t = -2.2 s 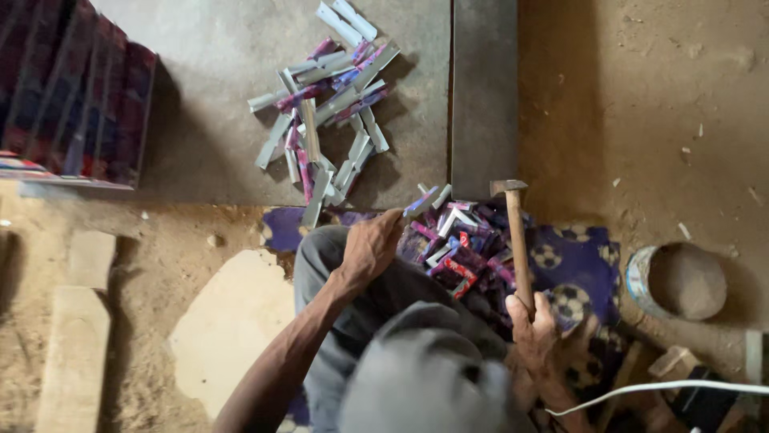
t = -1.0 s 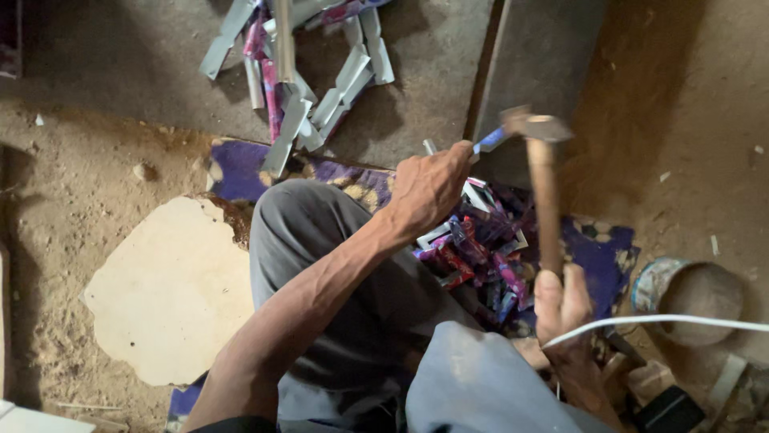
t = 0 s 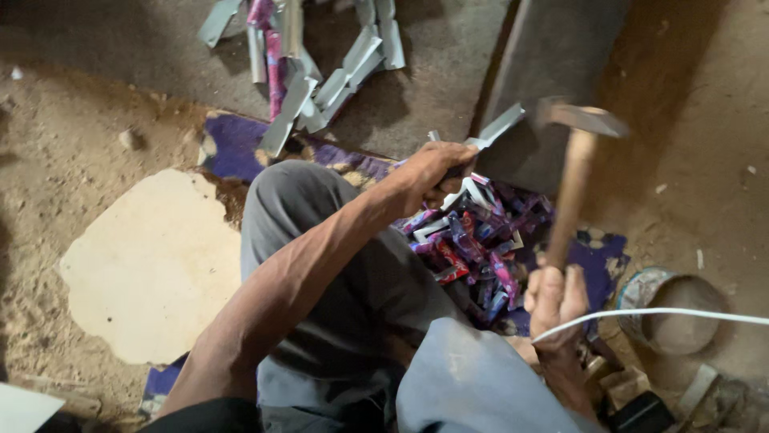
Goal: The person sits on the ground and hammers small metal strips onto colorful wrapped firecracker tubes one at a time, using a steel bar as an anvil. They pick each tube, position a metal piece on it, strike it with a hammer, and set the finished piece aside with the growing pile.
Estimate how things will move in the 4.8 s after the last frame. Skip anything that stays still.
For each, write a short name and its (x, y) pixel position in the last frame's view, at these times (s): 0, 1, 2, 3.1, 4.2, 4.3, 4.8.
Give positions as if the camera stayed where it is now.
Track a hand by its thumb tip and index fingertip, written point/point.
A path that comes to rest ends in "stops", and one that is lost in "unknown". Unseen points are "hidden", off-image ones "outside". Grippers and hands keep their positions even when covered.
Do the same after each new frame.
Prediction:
wooden-handled hammer: (571, 192) (549, 194) (549, 194) (628, 216) (597, 178) (567, 187) (565, 210)
blue printed metal strip: (490, 132) (516, 246) (526, 208) (511, 129) stops
left hand: (472, 148)/(460, 172) (489, 243)/(494, 223) (513, 221)/(530, 217) (489, 147)/(493, 138) (496, 145)/(492, 146) (496, 143)/(495, 140) (493, 162)/(505, 138)
right hand: (552, 270)/(539, 278) (492, 259)/(504, 232) (550, 238)/(557, 195) (593, 268)/(630, 244) (585, 240)/(614, 207) (569, 250)/(594, 218) (551, 259)/(576, 229)

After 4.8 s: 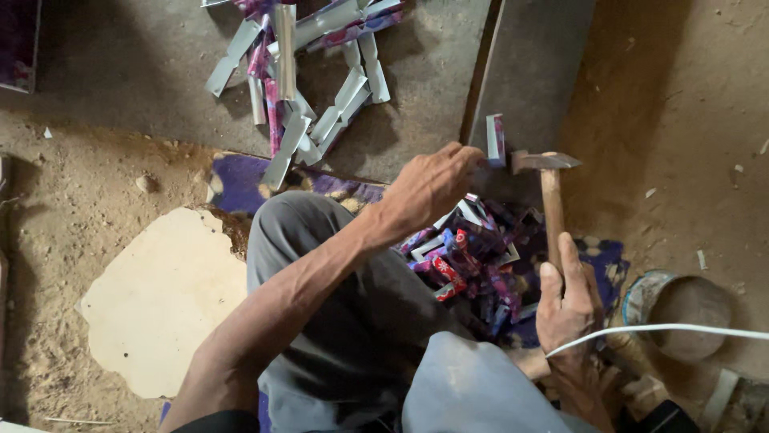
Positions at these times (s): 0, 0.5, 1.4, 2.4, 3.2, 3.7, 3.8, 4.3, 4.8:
wooden-handled hammer: (554, 219) (571, 234) (576, 184) (531, 198) (555, 196) (562, 209) (563, 211) (542, 201) (594, 201)
blue printed metal strip: (495, 147) (486, 139) (487, 142) (488, 274) stops
pink and purple printed metal strip: (339, 103) (339, 103) (339, 103) (339, 103) (371, 76) (479, 151) (481, 154) (476, 156) (475, 154)
left hand: (477, 178)/(486, 155) (471, 133)/(452, 158) (463, 137)/(453, 159) (459, 281)/(451, 276) (364, 92)/(360, 103) (461, 167)/(454, 166) (463, 169)/(454, 170) (466, 168)/(452, 174) (462, 164)/(449, 188)
right hand: (546, 267)/(566, 236) (556, 276)/(580, 255) (556, 234)/(580, 207) (494, 274)/(493, 257) (541, 246)/(569, 217) (552, 262)/(583, 232) (550, 262)/(576, 239) (544, 250)/(563, 222) (565, 251)/(597, 220)

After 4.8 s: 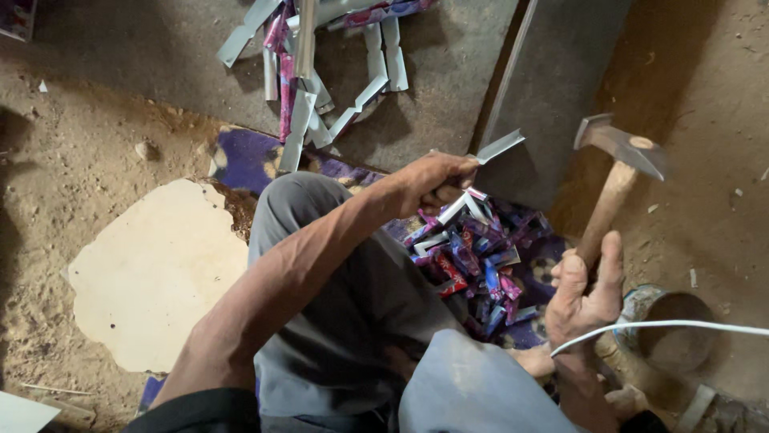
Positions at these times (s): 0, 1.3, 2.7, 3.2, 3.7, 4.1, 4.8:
wooden-handled hammer: (604, 210) (544, 222) (573, 220) (615, 226) (574, 250) (536, 224) (536, 224)
pink and purple printed metal strip: (490, 152) (513, 257) (511, 150) (515, 157) (515, 159) (519, 182) (514, 167)
left hand: (475, 160)/(459, 183) (479, 255)/(488, 236) (496, 158)/(489, 168) (497, 170)/(497, 162) (496, 173)/(488, 170) (486, 167)/(471, 191) (490, 181)/(486, 179)
right hand: (570, 257)/(606, 230) (494, 264)/(496, 238) (556, 273)/(588, 245) (591, 293)/(625, 270) (552, 296)/(583, 273) (535, 244)/(556, 211) (530, 245)/(574, 212)

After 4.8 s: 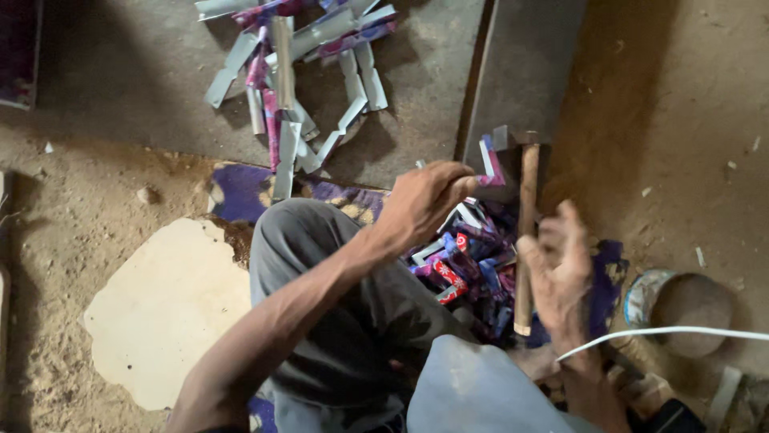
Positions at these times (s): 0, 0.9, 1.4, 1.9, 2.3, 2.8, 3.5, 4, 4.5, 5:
wooden-handled hammer: (526, 219) (563, 201) (549, 227) (572, 247) (563, 216) (542, 179) (551, 206) (537, 213) (551, 219) (541, 222)
pink and purple printed metal strip: (491, 170) (488, 161) (486, 161) (475, 142) (476, 144) (476, 145) hidden hidden hidden hidden
magenta and blue printed metal strip: (340, 129) (340, 129) (340, 129) (340, 129) (340, 129) (340, 129) (347, 121) (369, 99) (254, 174) outside
left hand: (472, 185)/(470, 183) (478, 174)/(467, 173) (474, 175)/(461, 170) (463, 138)/(442, 164) (457, 142)/(450, 163) (457, 143)/(445, 164) (348, 134)/(339, 125) (358, 127)/(354, 116) (242, 198)/(285, 207) outside
right hand: (523, 242)/(563, 205) (566, 275)/(584, 238) (543, 294)/(562, 260) (558, 306)/(582, 286) (554, 277)/(573, 251) (543, 246)/(559, 217) (552, 270)/(570, 238) (531, 272)/(551, 239) (553, 277)/(573, 237) (537, 281)/(559, 241)

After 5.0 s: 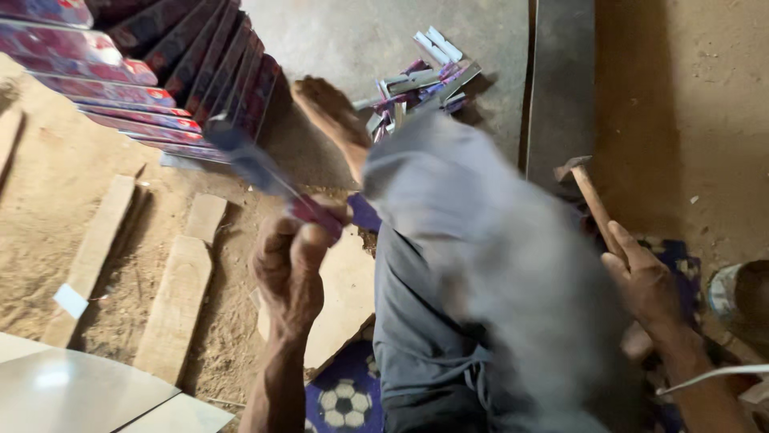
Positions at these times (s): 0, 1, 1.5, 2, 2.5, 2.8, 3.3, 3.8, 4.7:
wooden-handled hammer: (595, 207) (603, 191) (599, 152) (594, 162) (601, 157) (611, 156) (592, 169) (585, 190) (612, 190)
magenta and blue printed metal strip: (276, 180) (533, 160) (536, 167) (536, 168) (538, 166) (534, 172) (533, 168) (524, 164) hidden
left hand: (318, 225)/(317, 204) (519, 172)/(517, 165) (519, 186)/(518, 179) (521, 184)/(518, 182) (520, 188)/(519, 184) (528, 181)/(524, 196) (527, 181)/(522, 200) (521, 182)/(518, 188) (531, 253)/(538, 234)
right hand: (605, 258)/(615, 224) (598, 267)/(611, 238) (615, 231)/(623, 201) (606, 235)/(613, 206) (615, 229)/(621, 199) (625, 237)/(635, 206) (605, 243)/(616, 214) (596, 256)/(600, 232) (538, 250)/(518, 240)

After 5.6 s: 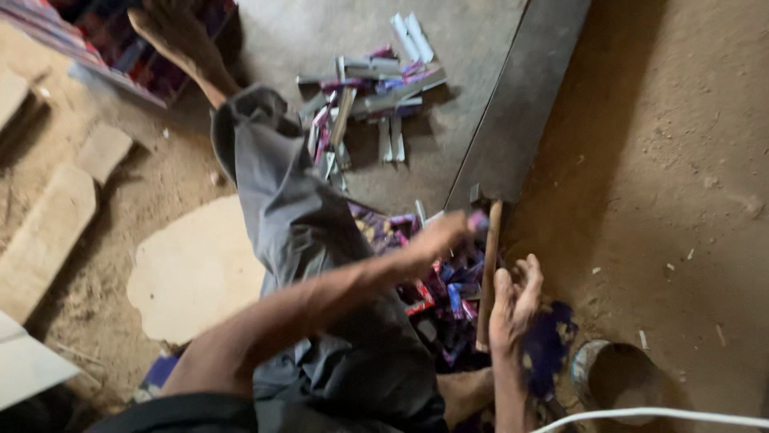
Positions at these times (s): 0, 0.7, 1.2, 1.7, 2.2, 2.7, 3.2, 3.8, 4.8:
wooden-handled hammer: (489, 265) (502, 240) (543, 243) (495, 262) (482, 271) (482, 271) (482, 271) (526, 246) (505, 244)
magenta and blue printed metal strip: (477, 223) (465, 205) (466, 208) (466, 210) (485, 233) (491, 253) (465, 216) stops
left hand: (470, 234)/(468, 243) (458, 204)/(450, 223) (456, 211)/(459, 211) (452, 214)/(453, 212) (463, 218)/(466, 231) (473, 243)/(476, 241) (453, 213)/(451, 218) (457, 221)/(448, 219) (452, 219)/(449, 218)
right hand: (503, 274)/(526, 259) (516, 306)/(529, 276) (532, 318)/(556, 293) (500, 321)/(511, 296) (522, 267)/(505, 252) (499, 250)/(497, 243) (501, 255)/(526, 240) (511, 316)/(540, 287) (508, 309)/(521, 276)

